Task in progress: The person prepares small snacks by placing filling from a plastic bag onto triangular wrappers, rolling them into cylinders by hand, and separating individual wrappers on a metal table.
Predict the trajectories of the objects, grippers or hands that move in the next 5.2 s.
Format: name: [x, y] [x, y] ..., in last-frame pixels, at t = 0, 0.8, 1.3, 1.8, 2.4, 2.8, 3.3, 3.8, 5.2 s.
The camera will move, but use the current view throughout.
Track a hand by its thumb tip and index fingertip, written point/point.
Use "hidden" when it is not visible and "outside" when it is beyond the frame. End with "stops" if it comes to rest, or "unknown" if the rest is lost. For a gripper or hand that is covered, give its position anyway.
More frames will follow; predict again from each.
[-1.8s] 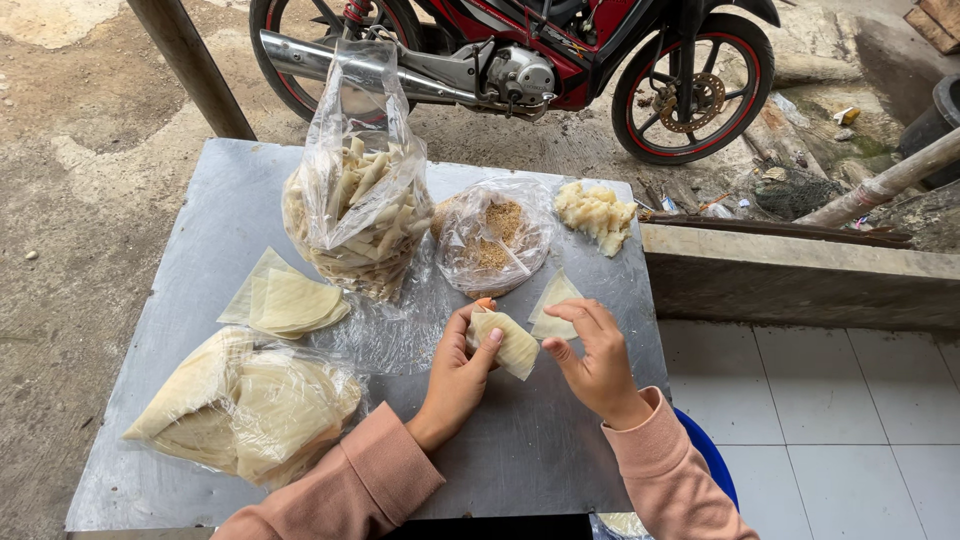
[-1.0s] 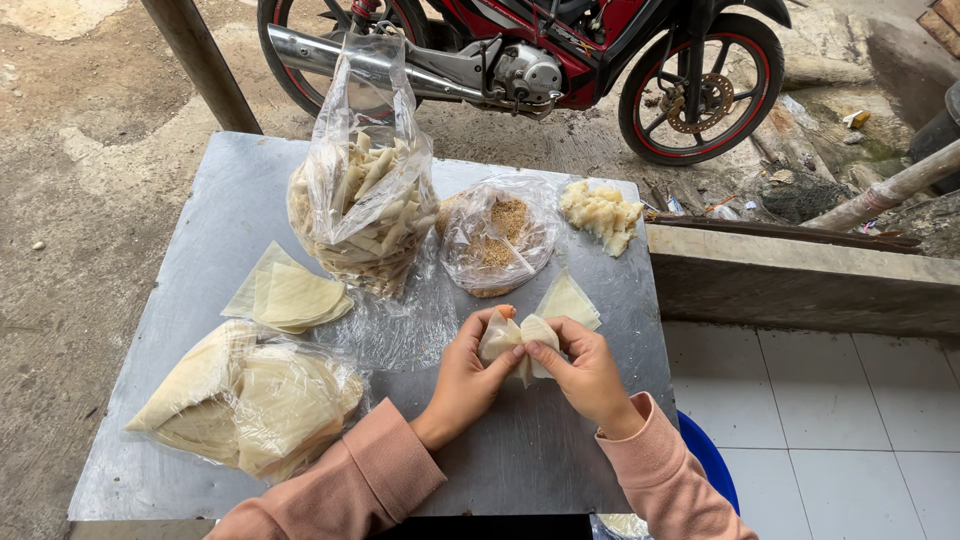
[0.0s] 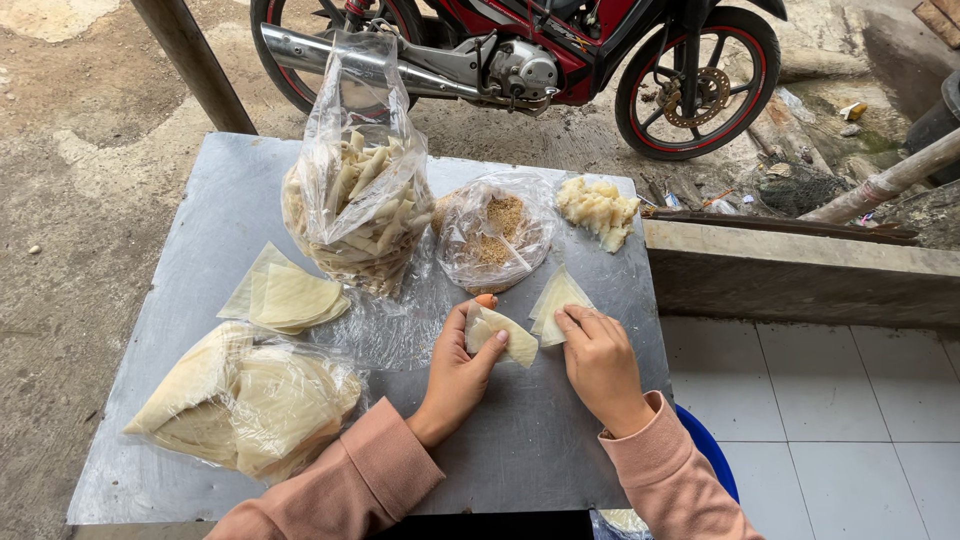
small stack of triangular wrappers: [502, 334] [515, 345] [513, 350] [510, 347] [511, 347] [513, 348] [525, 362] [534, 366] [528, 371]
thin triangular wrapper: hidden hidden [539, 335] [607, 290] [560, 318] [560, 318] [565, 311] hidden hidden
thin triangular wrapper: hidden hidden hidden hidden hidden hidden hidden [549, 349] [562, 321]
left hand: [503, 334]/[495, 301] [521, 348]/[513, 313] [512, 346]/[508, 313] [510, 339]/[500, 302] [512, 340]/[502, 301] [512, 341]/[502, 301] [528, 366]/[512, 305] [535, 372]/[512, 306] [516, 373]/[523, 321]
right hand: [567, 334]/[559, 312] [522, 370]/[537, 331] [541, 345]/[527, 326] [615, 298]/[612, 282] [572, 339]/[557, 329] [568, 341]/[556, 329] [547, 352]/[544, 340] [561, 346]/[552, 336] [577, 342]/[564, 327]

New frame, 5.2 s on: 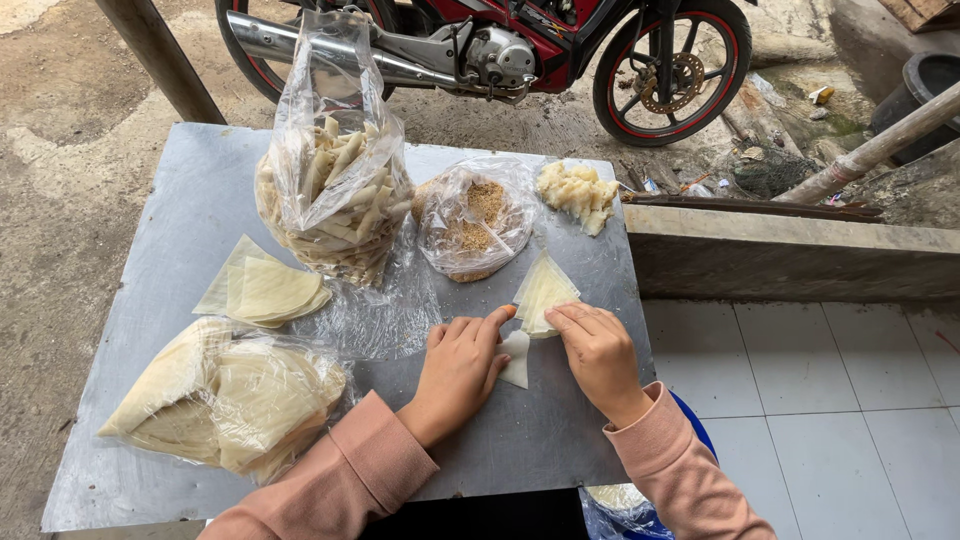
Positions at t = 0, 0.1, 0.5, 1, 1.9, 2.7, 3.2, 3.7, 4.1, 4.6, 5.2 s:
small stack of triangular wrappers: [514, 357] [513, 358] [521, 354] [584, 265] [552, 323] [543, 329] hidden hidden hidden hidden hidden
thick stack of triangular wrappers: [264, 287] [264, 287] [264, 287] [264, 287] [264, 287] [270, 289] [469, 349] [515, 327] [503, 334] [502, 342] [505, 350]
left hand: [503, 359]/[509, 307] [500, 357]/[510, 307] [514, 357]/[511, 297] [522, 357]/[500, 292] [371, 292]/[358, 244] [256, 285]/[228, 233] [452, 341]/[445, 282] [476, 317]/[507, 305] [501, 367]/[514, 317] [493, 358]/[510, 317] [491, 366]/[510, 322]
right hand: [562, 327]/[550, 313] [562, 330]/[551, 315] [550, 344]/[548, 311] [594, 270]/[594, 263] [563, 348]/[560, 345] [559, 357]/[557, 332] [530, 401]/[500, 325] [509, 364]/[505, 339] [501, 376]/[511, 326] [539, 318]/[538, 312] [524, 397]/[516, 357]

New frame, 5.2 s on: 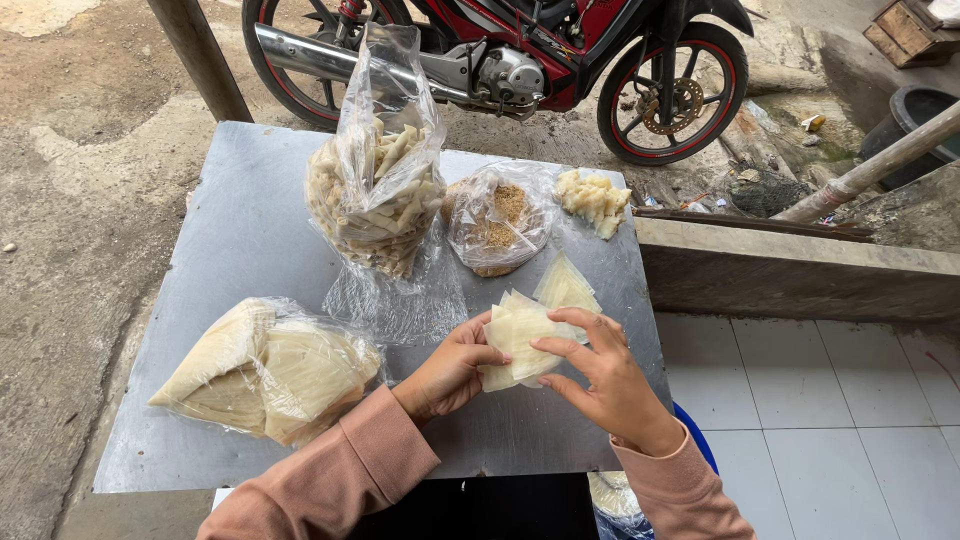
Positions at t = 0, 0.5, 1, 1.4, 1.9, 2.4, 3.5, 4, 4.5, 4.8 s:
thin triangular wrapper: hidden hidden hidden [631, 319] [571, 326] [572, 330] hidden hidden hidden hidden
thin triangular wrapper: hidden hidden hidden hidden hidden hidden hidden [590, 348] [569, 337] [574, 342]
left hand: [508, 355]/[524, 315] [515, 360]/[529, 327] [523, 354]/[531, 329] [506, 329]/[519, 316] [497, 318]/[506, 300] [503, 352]/[515, 307] [519, 347]/[513, 305] [506, 339]/[512, 310] [498, 329]/[503, 302] [497, 327]/[501, 301]
right hand: [540, 383]/[534, 344] [537, 381]/[538, 352] [517, 387]/[531, 350] [656, 313]/[638, 303] [581, 346]/[563, 328] [553, 367]/[571, 324] [568, 376]/[556, 330] [608, 345]/[589, 334] [591, 360]/[567, 333] [588, 359]/[564, 337]

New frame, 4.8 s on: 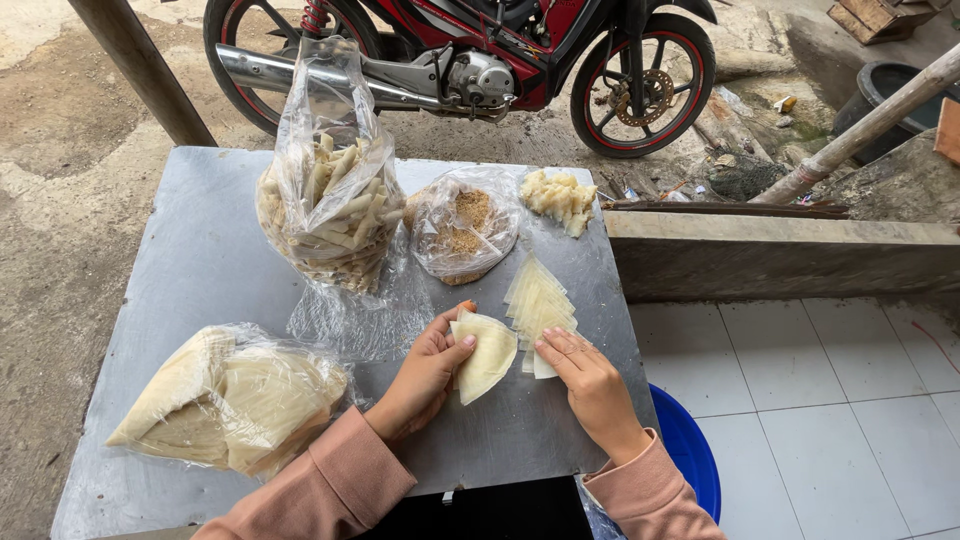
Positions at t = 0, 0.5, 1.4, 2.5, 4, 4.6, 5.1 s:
thick stack of triangular wrappers: [485, 354] [487, 352] [497, 356] [505, 362] [507, 358] [503, 346] [501, 347]
left hand: [471, 335]/[475, 307] [473, 336]/[475, 306] [477, 373]/[478, 315] [503, 374]/[488, 306] [486, 368]/[484, 310] stops
right hand: [566, 361]/[540, 340] [558, 364]/[537, 339] [506, 395]/[504, 370] [518, 379]/[525, 369] [515, 394]/[519, 362] [579, 351]/[576, 340] [564, 385]/[559, 375]

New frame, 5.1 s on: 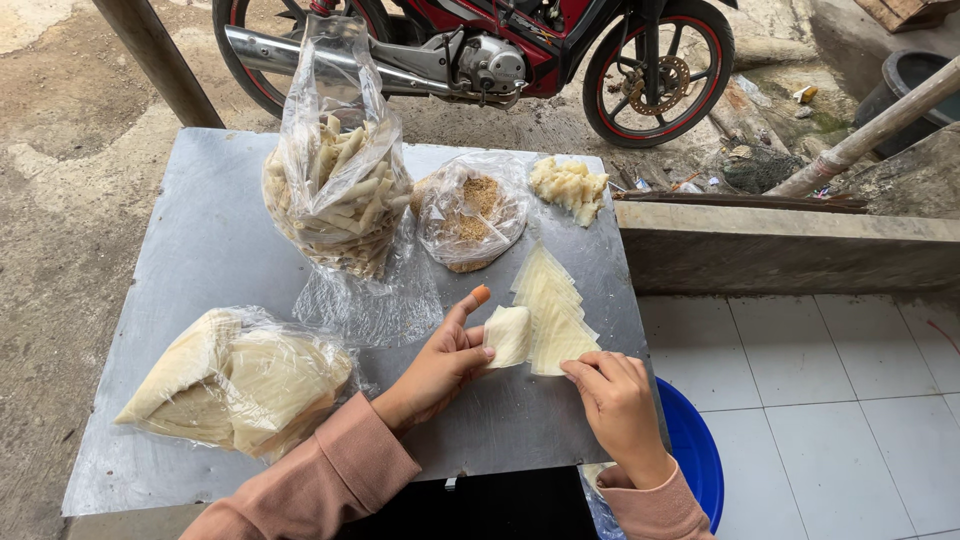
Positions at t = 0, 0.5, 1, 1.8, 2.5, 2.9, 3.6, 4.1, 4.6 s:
thick stack of triangular wrappers: [507, 336] [518, 350] [520, 357] [513, 343] [563, 368] [567, 375] [577, 375] hidden hidden
thin triangular wrapper: hidden hidden [534, 348] [566, 353] hidden hidden hidden hidden hidden
left hand: [491, 352]/[485, 292] [497, 369]/[507, 306] [497, 368]/[509, 308] [490, 361]/[488, 293] [544, 386]/[544, 306] [563, 387]/[542, 313] [572, 378]/[525, 296] [582, 370]/[528, 293] [565, 354]/[524, 292]
right hand: [570, 375]/[565, 365] [527, 379]/[527, 365] [548, 359]/[547, 352] [582, 377]/[568, 368] [599, 365]/[590, 336] [582, 361]/[587, 342] [629, 241]/[601, 211] [591, 229]/[576, 217] [610, 334]/[572, 325]

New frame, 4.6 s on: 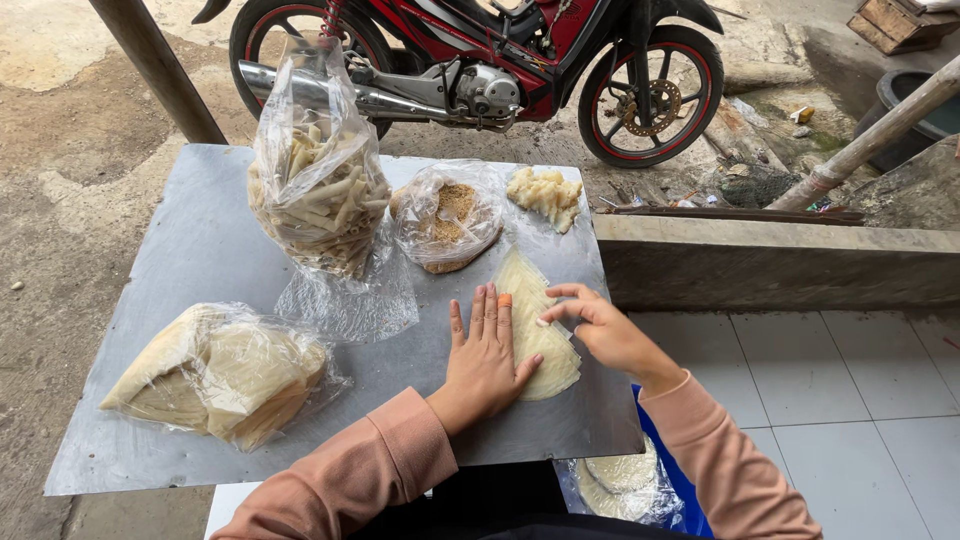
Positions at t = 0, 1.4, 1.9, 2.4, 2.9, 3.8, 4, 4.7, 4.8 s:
right hand: [583, 335]/[545, 326] [592, 254]/[546, 233] [589, 253]/[553, 248] [583, 282]/[539, 272] [566, 257]/[520, 253] [572, 278]/[521, 275] [570, 271]/[520, 269] [575, 282]/[520, 276] [582, 302]/[525, 304]

